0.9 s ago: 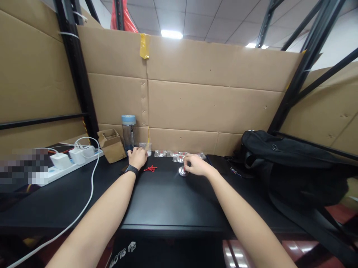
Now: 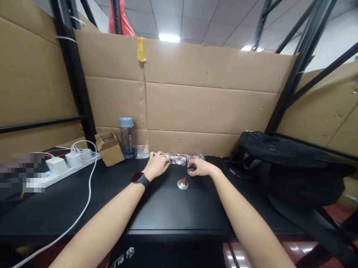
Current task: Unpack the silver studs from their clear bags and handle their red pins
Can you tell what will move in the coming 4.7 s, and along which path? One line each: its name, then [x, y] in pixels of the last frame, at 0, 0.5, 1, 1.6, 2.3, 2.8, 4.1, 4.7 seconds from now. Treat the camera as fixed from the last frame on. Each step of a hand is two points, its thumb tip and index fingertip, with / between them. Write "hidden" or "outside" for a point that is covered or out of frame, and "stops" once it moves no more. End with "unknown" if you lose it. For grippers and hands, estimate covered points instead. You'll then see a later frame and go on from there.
silver stud: [191, 169] [191, 170] [185, 159] [177, 159] [176, 161] [175, 161] [173, 176] [173, 174]
small red pin: hidden hidden [162, 158] [172, 158] [174, 159] [173, 160] [175, 171] hidden
left hand: [168, 161]/[169, 163] [155, 172]/[154, 170] [166, 159]/[165, 160] [173, 158]/[174, 159] [173, 157]/[173, 158] [174, 159]/[175, 159] [174, 173]/[174, 173] [174, 171]/[173, 174]
right hand: [191, 175]/[188, 168] [193, 175]/[189, 170] [183, 166]/[181, 158] [177, 165]/[178, 154] [176, 159]/[176, 159] [177, 162]/[176, 164] [179, 174]/[178, 173] [187, 183]/[185, 184]

